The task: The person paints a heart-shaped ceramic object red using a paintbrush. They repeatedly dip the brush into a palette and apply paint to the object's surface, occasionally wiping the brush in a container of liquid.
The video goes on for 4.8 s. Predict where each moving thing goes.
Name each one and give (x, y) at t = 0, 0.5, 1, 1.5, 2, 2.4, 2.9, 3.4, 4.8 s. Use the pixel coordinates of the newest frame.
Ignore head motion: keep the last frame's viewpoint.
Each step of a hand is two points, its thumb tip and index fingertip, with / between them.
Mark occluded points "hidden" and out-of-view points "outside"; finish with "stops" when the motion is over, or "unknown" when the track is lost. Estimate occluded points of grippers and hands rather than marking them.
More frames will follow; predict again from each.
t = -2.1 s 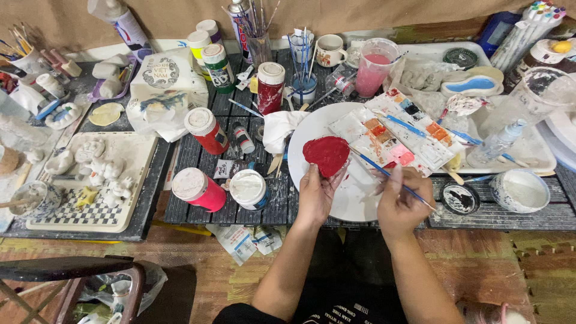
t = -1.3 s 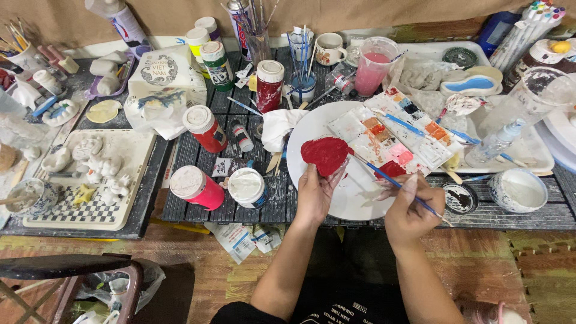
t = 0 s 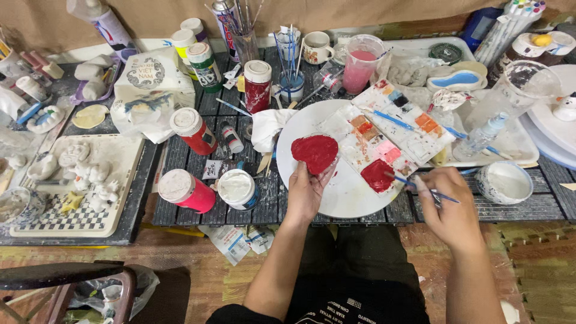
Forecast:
blue-handled paintbrush: (421, 187) (379, 183) (389, 177) (393, 170) (424, 173) (434, 184) (399, 153) (404, 147) (374, 184)
right hand: (420, 187)/(427, 188) (375, 183)/(388, 188) (388, 176)/(402, 181) (395, 167)/(406, 171) (426, 176)/(429, 173) (446, 174)/(451, 187) (413, 147)/(416, 155) (418, 132)/(421, 144) (373, 182)/(384, 188)

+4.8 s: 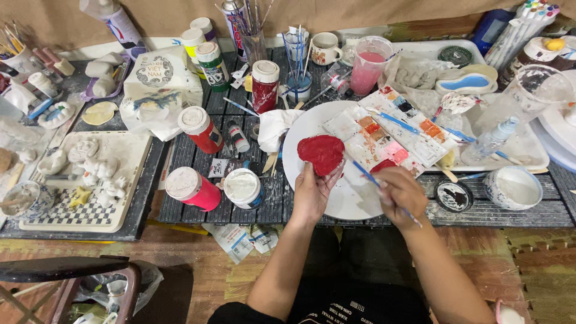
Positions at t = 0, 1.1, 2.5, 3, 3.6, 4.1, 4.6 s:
blue-handled paintbrush: (381, 187) (382, 191) (364, 210) (366, 211) (369, 207) (377, 184) (376, 198)
right hand: (380, 185)/(391, 191) (380, 191)/(387, 195) (362, 209)/(376, 217) (364, 204)/(372, 213) (367, 205)/(378, 210) (372, 180)/(387, 186) (369, 193)/(382, 199)

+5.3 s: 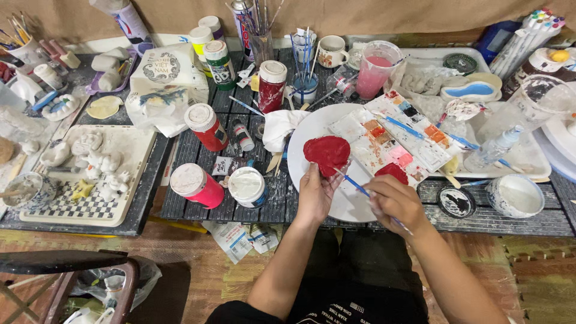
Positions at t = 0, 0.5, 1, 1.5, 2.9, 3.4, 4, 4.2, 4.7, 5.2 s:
blue-handled paintbrush: (373, 200) (383, 170) (377, 185) (373, 178) (373, 201) (382, 210) (379, 184) (365, 209) (370, 212) (364, 212)
right hand: (367, 191)/(382, 199) (390, 165)/(388, 167) (374, 182)/(383, 185) (369, 172)/(375, 177) (367, 196)/(376, 204) (373, 203)/(383, 206) (379, 185)/(386, 189) (362, 205)/(371, 208) (366, 212)/(378, 211) (363, 211)/(376, 216)

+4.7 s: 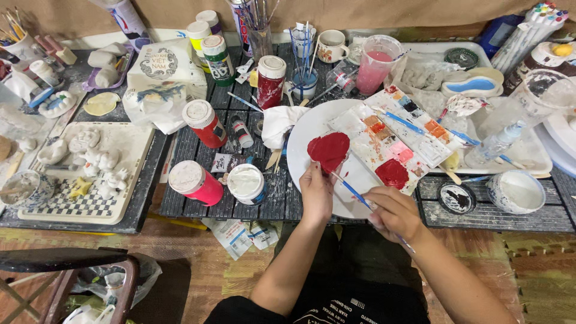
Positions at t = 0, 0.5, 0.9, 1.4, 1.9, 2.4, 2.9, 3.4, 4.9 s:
blue-handled paintbrush: (370, 208) (364, 207) (386, 192) (376, 198) (385, 182) (393, 180) (385, 190) (382, 203) (420, 197)
right hand: (366, 207)/(378, 207) (363, 207)/(376, 212) (392, 189)/(384, 189) (371, 192)/(385, 200) (388, 181)/(397, 187) (395, 178)/(397, 179) (385, 185)/(384, 182) (379, 194)/(376, 193) (434, 200)/(428, 196)

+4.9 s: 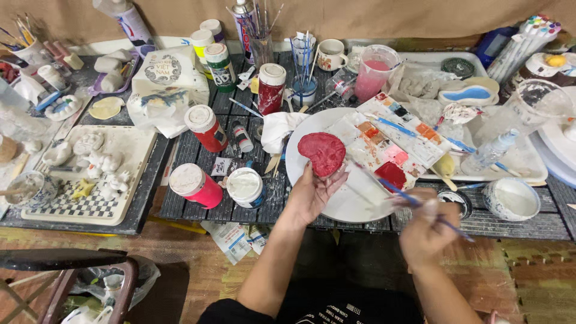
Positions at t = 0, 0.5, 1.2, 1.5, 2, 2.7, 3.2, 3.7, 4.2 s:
red ceramic heart: (322, 153) (341, 155) (304, 140) (317, 149) (336, 169) (337, 174) stops
blue-handled paintbrush: (414, 202) (476, 201) (381, 187) (377, 185) (410, 182) (446, 195) (443, 196) (439, 195) (435, 194)
white folding paint palette: (391, 141) (381, 135) stops
left hand: (309, 160)/(334, 158) (328, 145)/(328, 159) (289, 147)/(308, 142) (301, 154)/(315, 165) (321, 168)/(323, 150) (325, 171)/(333, 154) (324, 178)/(338, 158) (302, 153)/(314, 148) (297, 161)/(316, 161)
right hand: (428, 204)/(422, 201) (497, 206)/(487, 208) (388, 199)/(392, 194) (383, 198)/(387, 191) (421, 198)/(427, 192) (458, 205)/(462, 200) (456, 205)/(460, 200) (453, 204)/(454, 201) (452, 201)/(450, 199)

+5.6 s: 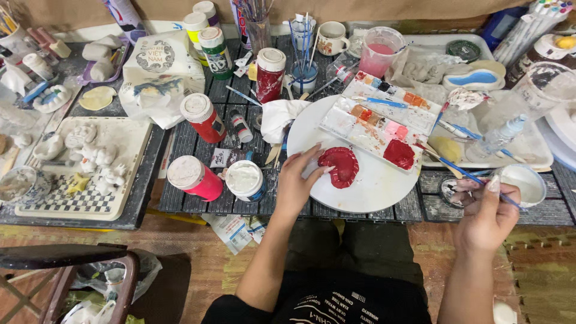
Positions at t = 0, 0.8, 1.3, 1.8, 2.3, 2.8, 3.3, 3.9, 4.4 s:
blue-handled paintbrush: (470, 176) (454, 168) (446, 174) (391, 192) (370, 193) (369, 196) (368, 199) (367, 197) (380, 192)
left hand: (329, 169)/(319, 144) (317, 163)/(318, 149) (325, 166)/(321, 151) (319, 164)/(322, 152) stops
right hand: (493, 187)/(490, 191) (462, 168)/(461, 173) (457, 170)/(453, 176) (399, 194)/(398, 196) (376, 197)/(377, 193) (375, 203)/(373, 196) (375, 205)/(373, 199) (373, 205)/(373, 199) (387, 191)/(391, 194)

